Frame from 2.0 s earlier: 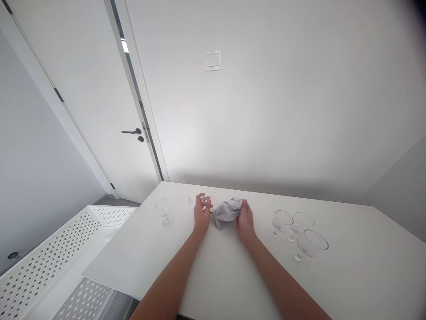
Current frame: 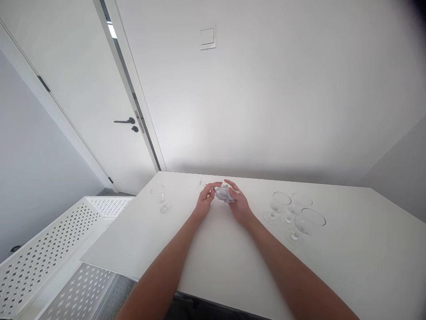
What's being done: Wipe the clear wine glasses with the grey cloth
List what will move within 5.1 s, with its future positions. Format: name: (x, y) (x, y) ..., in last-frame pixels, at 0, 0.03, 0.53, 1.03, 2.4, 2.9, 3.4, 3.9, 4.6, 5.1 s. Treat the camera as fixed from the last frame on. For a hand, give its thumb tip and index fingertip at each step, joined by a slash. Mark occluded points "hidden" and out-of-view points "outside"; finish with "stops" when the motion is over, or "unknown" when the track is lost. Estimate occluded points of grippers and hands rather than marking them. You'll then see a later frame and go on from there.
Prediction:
grey cloth: (224, 193) (226, 192) (232, 186) (232, 186) hidden (229, 189) (234, 190) (224, 196) (211, 205) (210, 205)
clear wine glass: (216, 189) (216, 190) (224, 181) (221, 189) (222, 185) (224, 191) (229, 194) (225, 187) (212, 190) (208, 188)
left hand: (215, 189)/(221, 186) (214, 188)/(221, 186) (202, 182)/(205, 182) (206, 189)/(210, 191) (218, 189)/(216, 199) (223, 197)/(220, 205) (225, 202)/(221, 209) (224, 201)/(221, 207) (210, 183)/(216, 181) (205, 180)/(211, 181)
right hand: (229, 187)/(225, 180) (230, 186)/(226, 179) (228, 188)/(227, 178) (234, 186)/(234, 176) unknown

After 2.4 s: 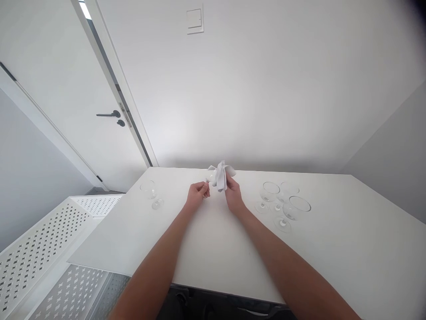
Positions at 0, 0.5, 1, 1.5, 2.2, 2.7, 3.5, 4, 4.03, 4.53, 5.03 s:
grey cloth: hidden (221, 183) (225, 184) (216, 190) (203, 199) (202, 199) (211, 191) (218, 187) (220, 187) (215, 187) (214, 191)
clear wine glass: (213, 180) (215, 185) (220, 188) (217, 181) (204, 184) (200, 183) (203, 182) (197, 180) (197, 179) (201, 182) (202, 180)
left hand: (209, 184)/(208, 193) (215, 191)/(212, 199) (217, 195)/(213, 203) (216, 195)/(213, 201) (202, 178)/(208, 176) (196, 175)/(202, 175) (206, 191)/(202, 175) (195, 185)/(194, 172) (194, 184)/(192, 172) (206, 191)/(200, 173) (199, 185)/(198, 171)

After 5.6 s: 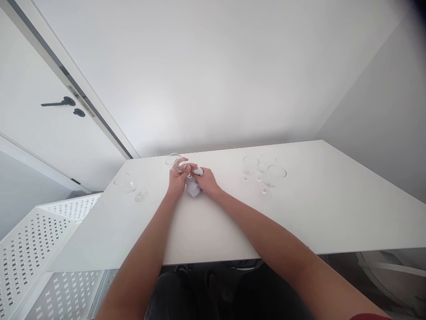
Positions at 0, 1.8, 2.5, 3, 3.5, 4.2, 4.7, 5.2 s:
grey cloth: (194, 182) hidden hidden (213, 279) (170, 287) (164, 214) (203, 166) (197, 171)
clear wine glass: (178, 165) (234, 179) (254, 177) stops
clear wine glass: (128, 185) (128, 185) (128, 185) (128, 185) (128, 185) (172, 169) (176, 172) (179, 170)
left hand: (190, 166)/(186, 160) (238, 193)/(233, 188) (244, 201)/(254, 195) (223, 177)/(224, 184) (127, 199)/(130, 201) (170, 162)/(176, 165) (179, 164)/(184, 170) (181, 163)/(182, 164)

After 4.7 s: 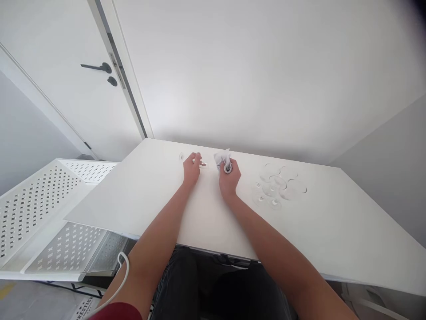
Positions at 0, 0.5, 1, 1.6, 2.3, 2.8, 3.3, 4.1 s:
grey cloth: (224, 161) (216, 164) (207, 168) (202, 175) (206, 174) (205, 177) (207, 175) (208, 175)
right hand: (224, 162)/(225, 161) (215, 163)/(217, 159) (209, 172)/(209, 154) (203, 176)/(206, 154) (206, 181)/(203, 156) (207, 180)/(208, 153) (207, 178)/(208, 153) (209, 177)/(208, 154)

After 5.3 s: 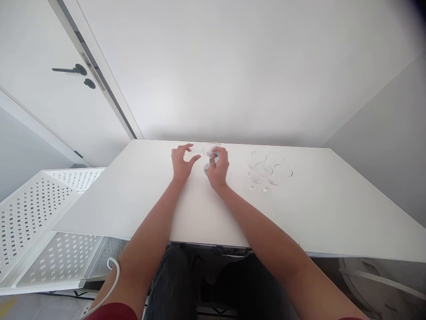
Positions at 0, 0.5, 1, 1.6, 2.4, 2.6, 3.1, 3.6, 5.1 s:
grey cloth: (212, 161) (205, 154) (210, 154) (216, 155) (203, 161) (207, 159) (193, 170) (201, 162) hidden
clear wine glass: (206, 150) (198, 146) (205, 156) (212, 158) (208, 152) (215, 146) (193, 154) (188, 152) (186, 151)
left hand: (200, 155)/(196, 149) (191, 151)/(193, 156) (203, 167)/(197, 173) (206, 167)/(200, 174) (205, 164)/(205, 164) (199, 157)/(199, 151) (189, 146)/(195, 147) (181, 144)/(190, 145) (175, 143)/(189, 144)
right hand: (212, 156)/(212, 152) (212, 157)/(217, 144) unknown

